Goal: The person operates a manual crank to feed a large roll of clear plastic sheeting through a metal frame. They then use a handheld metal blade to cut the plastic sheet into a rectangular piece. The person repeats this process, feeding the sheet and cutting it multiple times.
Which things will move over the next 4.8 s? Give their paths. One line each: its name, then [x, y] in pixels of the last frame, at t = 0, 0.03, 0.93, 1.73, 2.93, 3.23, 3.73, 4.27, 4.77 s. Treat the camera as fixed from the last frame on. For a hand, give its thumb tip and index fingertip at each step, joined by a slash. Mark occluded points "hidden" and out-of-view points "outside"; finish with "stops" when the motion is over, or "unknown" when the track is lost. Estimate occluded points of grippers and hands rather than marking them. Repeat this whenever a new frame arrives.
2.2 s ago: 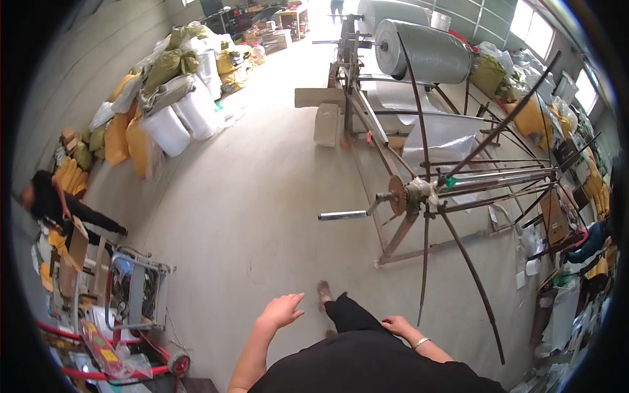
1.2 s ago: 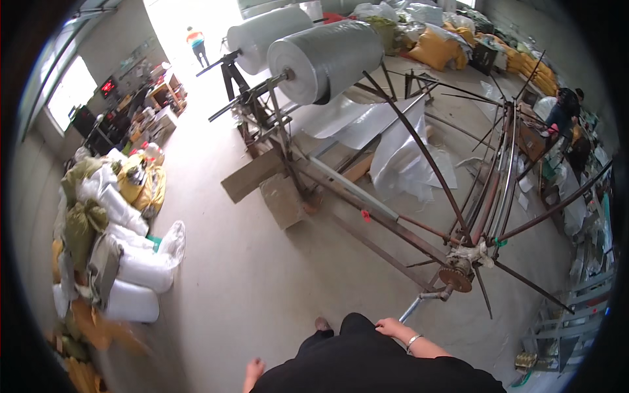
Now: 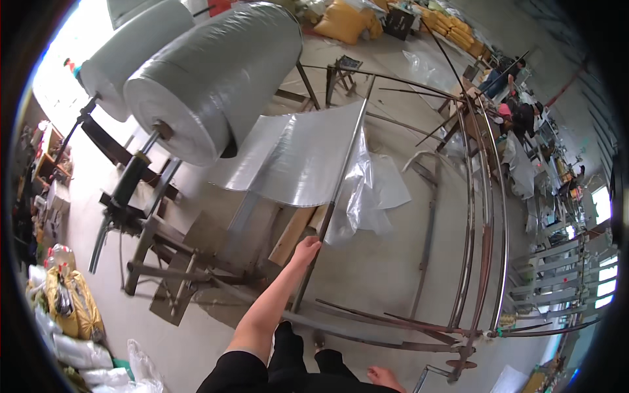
clear plastic sheet: [314, 162] [314, 162] [312, 170] [313, 194] [404, 194] [401, 182] [425, 152] [492, 129] [390, 180]
spoked metal winding reel with crank: [484, 216] [484, 216] [484, 216] [484, 216] [484, 216] [484, 216] [480, 221] [472, 223] [472, 223]
left hand: [319, 243]/[318, 240] [320, 239]/[319, 236] [324, 189]/[326, 190] [364, 289]/[362, 266] [512, 239]/[496, 241] [522, 273]/[559, 220] [548, 169]/[541, 171] [590, 211]/[581, 200] [512, 274]/[506, 267]
right hand: [368, 375]/[369, 369] [366, 376]/[367, 370] [339, 377]/[342, 375] [379, 273]/[381, 267] [516, 266]/[519, 258] [533, 283]/[543, 275] [512, 336]/[523, 331] outside outside

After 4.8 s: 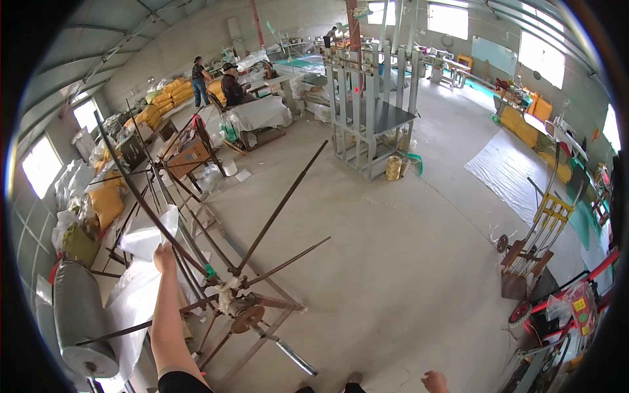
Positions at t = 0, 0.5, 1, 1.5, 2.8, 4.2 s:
clear plastic sheet: [138, 285] [138, 311] hidden hidden [151, 272] [144, 205]
left hand: [164, 243]/[163, 246] [161, 270]/[162, 268] [188, 236]/[187, 235] [194, 225]/[192, 226] [222, 309]/[221, 314] [190, 229]/[186, 235]
right hand: [419, 380]/[423, 374] [415, 326]/[417, 323] [430, 267]/[431, 269] [393, 189]/[393, 190] [263, 169]/[261, 172] [157, 169]/[159, 170]

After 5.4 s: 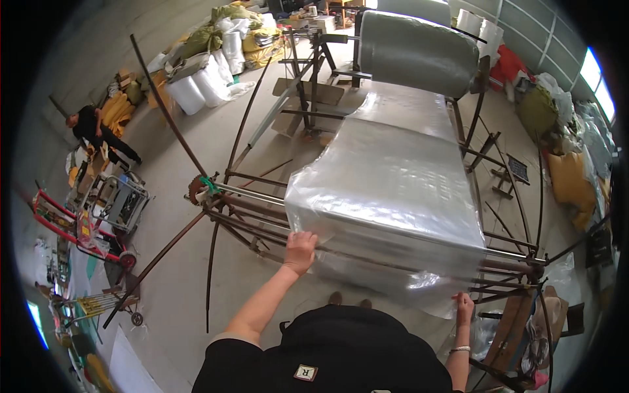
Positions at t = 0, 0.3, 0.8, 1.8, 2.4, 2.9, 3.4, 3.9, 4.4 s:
clear plastic sheet: [388, 201] [386, 194] [401, 182] [395, 187] [394, 188] [393, 188] [391, 183] [378, 175] [379, 172]
spoked metal winding reel with crank: [369, 241] [369, 241] [379, 251] [373, 261] [373, 255] [375, 256] [374, 257] [363, 251] [355, 245]
left hand: [311, 251]/[314, 235] [284, 230]/[284, 229] [279, 193]/[279, 195] [258, 213]/[267, 219] [263, 215]/[276, 224] [261, 220]/[274, 218] [262, 224]/[275, 221] [263, 232]/[276, 231] [264, 227]/[280, 227]
right hand: [453, 300]/[456, 297] [456, 295]/[468, 289] [487, 245]/[483, 250] [481, 264]/[472, 256] [486, 270]/[473, 261] [483, 276]/[475, 267] [480, 282]/[471, 271] [491, 260]/[495, 260] [398, 234]/[398, 227]

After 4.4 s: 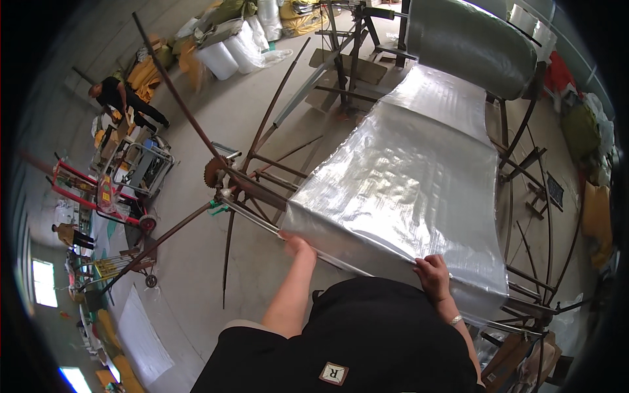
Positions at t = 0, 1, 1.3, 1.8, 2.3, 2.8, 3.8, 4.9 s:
clear plastic sheet: [413, 192] [443, 214] [455, 219] [447, 221] [445, 225] [438, 223] [416, 200] [431, 196]
spoked metal winding reel with crank: [374, 255] [428, 286] [437, 286] [429, 289] [426, 291] [417, 285] [393, 268] [403, 270]
small metal clip: hidden hidden hidden [521, 337] [518, 338] [509, 330] [417, 270] [413, 262]
left hand: [279, 231]/[297, 229] [389, 255]/[391, 246] [387, 251]/[391, 245] [388, 253]/[391, 249] [389, 257]/[392, 252] [396, 261]/[397, 254] [404, 261]/[398, 257] [393, 263]/[397, 251]
right hand: [416, 270]/[419, 263] [404, 257]/[408, 257] [403, 259]/[410, 257] [525, 336]/[518, 343] [524, 337]/[515, 339] [513, 328]/[506, 333] [410, 281]/[424, 267] [413, 272]/[428, 267]

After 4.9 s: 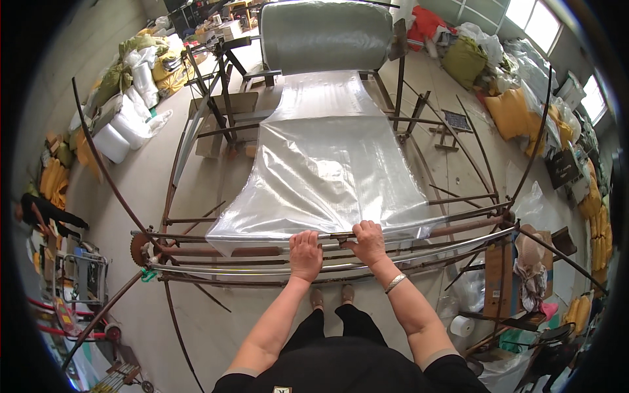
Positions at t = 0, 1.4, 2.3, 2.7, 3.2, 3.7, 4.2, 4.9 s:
small metal clip: [342, 238] [329, 279] [329, 279] hidden hidden hidden hidden hidden
left hand: [321, 247]/[318, 234] [294, 288]/[296, 275] [205, 240]/[207, 249] [203, 257]/[204, 259] [213, 280]/[209, 276] [208, 222]/[199, 214] [212, 246]/[207, 238] [220, 275]/[212, 267]
right hand: [345, 245]/[355, 233] [438, 197]/[443, 200] [448, 219]/[448, 230] [453, 233]/[450, 237] [446, 262]/[449, 259] [452, 198]/[461, 191] [450, 225]/[453, 218] [444, 250]/[452, 244]

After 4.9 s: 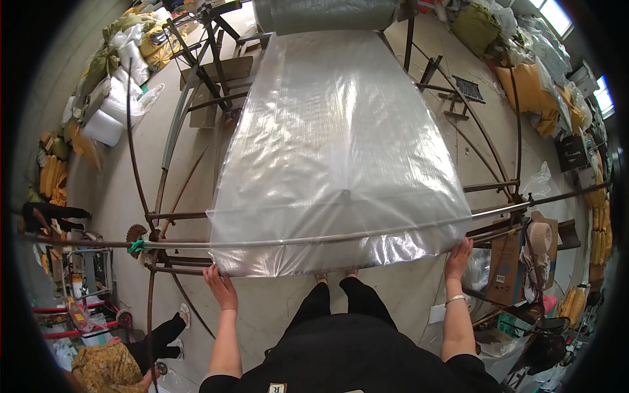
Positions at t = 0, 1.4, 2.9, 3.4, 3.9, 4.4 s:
clear plastic sheet: [336, 162] [333, 166] [316, 144] [333, 143] stops
spoked metal winding reel with crank: [339, 241] [336, 235] [251, 233] [228, 266] [239, 234] [218, 237]
left hand: [226, 274]/[216, 267] [231, 229]/[212, 217] [171, 378]/[156, 380] [197, 382]/[183, 378] outside outside
right hand: [455, 245]/[464, 238] [323, 221]/[326, 199] [351, 192]/[353, 183] [288, 312]/[285, 303] [187, 351]/[190, 346] [209, 354]/[211, 354]

